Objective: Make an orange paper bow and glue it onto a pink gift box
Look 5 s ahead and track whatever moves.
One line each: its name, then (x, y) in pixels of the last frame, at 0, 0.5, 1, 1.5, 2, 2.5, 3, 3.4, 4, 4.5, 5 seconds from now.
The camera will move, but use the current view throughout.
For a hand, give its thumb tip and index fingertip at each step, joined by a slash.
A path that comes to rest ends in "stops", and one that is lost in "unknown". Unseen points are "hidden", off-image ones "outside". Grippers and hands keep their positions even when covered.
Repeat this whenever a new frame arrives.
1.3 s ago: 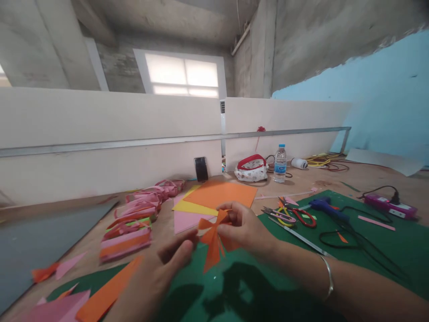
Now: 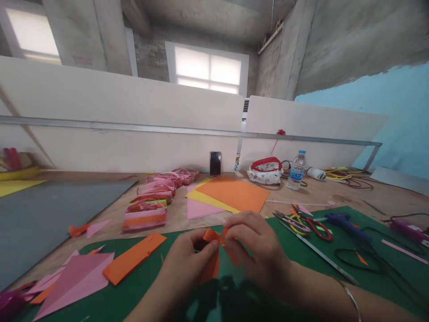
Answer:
orange paper bow: (220, 243) (226, 254) (229, 257) (229, 259) (229, 259) (229, 253) (232, 252) (233, 252) (226, 249) (232, 254) (225, 251)
left hand: (222, 242)/(219, 253) (227, 254)/(223, 268) (232, 259)/(232, 271) (232, 259)/(226, 271) (227, 256)/(220, 267) (230, 248)/(220, 266) (231, 249)/(230, 264) (235, 249)/(232, 264) (227, 249)/(227, 247) (228, 257)/(233, 244) (226, 245)/(223, 252)
right hand: (230, 237)/(228, 246) (234, 232)/(233, 240) (234, 233)/(233, 242) (235, 235)/(234, 243) (235, 236)/(233, 243) (232, 243)/(226, 224) (236, 242)/(227, 228) (238, 241)/(227, 227) (232, 244)/(225, 230) (235, 253)/(224, 239) (233, 240)/(233, 243)

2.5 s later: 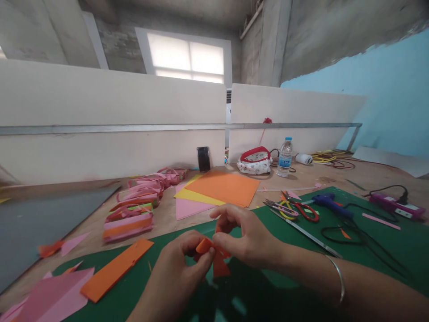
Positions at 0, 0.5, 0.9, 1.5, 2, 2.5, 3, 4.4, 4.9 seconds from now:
orange paper bow: (214, 251) (218, 250) (219, 250) (212, 247) (218, 252) (211, 250) (212, 252) (205, 250) (204, 252)
left hand: (216, 246)/(206, 266) (217, 247)/(217, 262) (220, 247)/(219, 262) (213, 248)/(213, 245) (214, 255)/(218, 242) (212, 243)/(211, 250) (213, 253)/(216, 236) (204, 244)/(208, 234) (207, 245)/(208, 236)
right hand: (217, 241)/(210, 222) (222, 239)/(212, 226) (223, 238)/(211, 225) (217, 241)/(211, 228) (220, 251)/(210, 238) (217, 238)/(218, 241) (222, 250)/(220, 254) (215, 266)/(206, 239) (214, 253)/(206, 221)

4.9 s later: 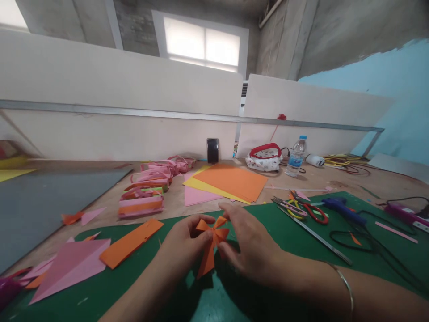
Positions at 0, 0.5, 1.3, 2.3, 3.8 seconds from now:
orange paper bow: (214, 238) (211, 242) (218, 239) (217, 248) (220, 247)
left hand: (217, 231)/(217, 223) (218, 233)/(216, 225) (214, 238)/(223, 224) (219, 251)/(224, 228) (219, 250)/(219, 226)
right hand: (224, 240)/(217, 209) (217, 240)/(219, 244) (222, 234)/(220, 240) (226, 239)/(224, 245) (230, 241)/(229, 245)

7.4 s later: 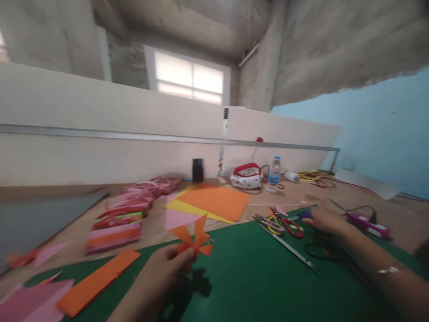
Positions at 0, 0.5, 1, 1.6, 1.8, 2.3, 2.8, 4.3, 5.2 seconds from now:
orange paper bow: (195, 241) (195, 246) (197, 248) (198, 249) (199, 249) (197, 249) (199, 249) (197, 243) (195, 249)
blue hot glue gun: (308, 216) (287, 232) (252, 260) (250, 260) (249, 263) (248, 270) hidden (317, 227) (317, 227)
left hand: (196, 248)/(191, 267) (195, 249)/(192, 263) (195, 255)/(195, 265) (197, 256)/(196, 268) (196, 257)/(197, 269) (197, 254)/(195, 269) (201, 251)/(200, 266) (195, 255)/(191, 265) (192, 259)/(190, 271)

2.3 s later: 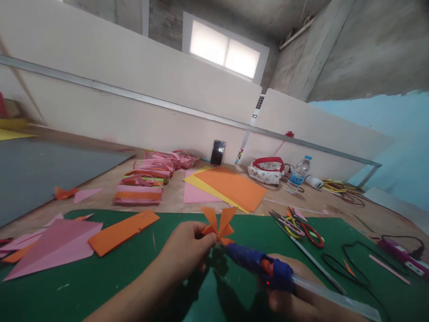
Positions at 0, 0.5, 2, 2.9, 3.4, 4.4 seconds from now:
blue hot glue gun: (260, 265) hidden (345, 245) stops
left hand: (218, 235)/(215, 249) (223, 233)/(220, 247) (216, 235)/(213, 244) (213, 238)/(211, 250) (221, 250)/(222, 254) (228, 249)/(225, 252)

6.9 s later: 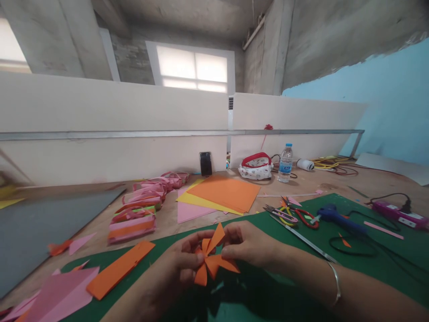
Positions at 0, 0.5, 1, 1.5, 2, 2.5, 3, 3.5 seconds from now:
orange paper bow: (211, 257) (216, 243) (215, 233) (205, 256) (201, 261) (199, 250) (199, 246) (201, 239)
left hand: (207, 264)/(213, 231) (167, 222)/(167, 219) (182, 227)/(178, 225) unknown
right hand: (225, 260)/(215, 253) (230, 248)/(217, 238) (225, 234)/(219, 222) (225, 256)/(221, 259) (224, 269)/(224, 275) (217, 263)/(214, 264) (221, 243)/(233, 251) (212, 253)/(213, 259)

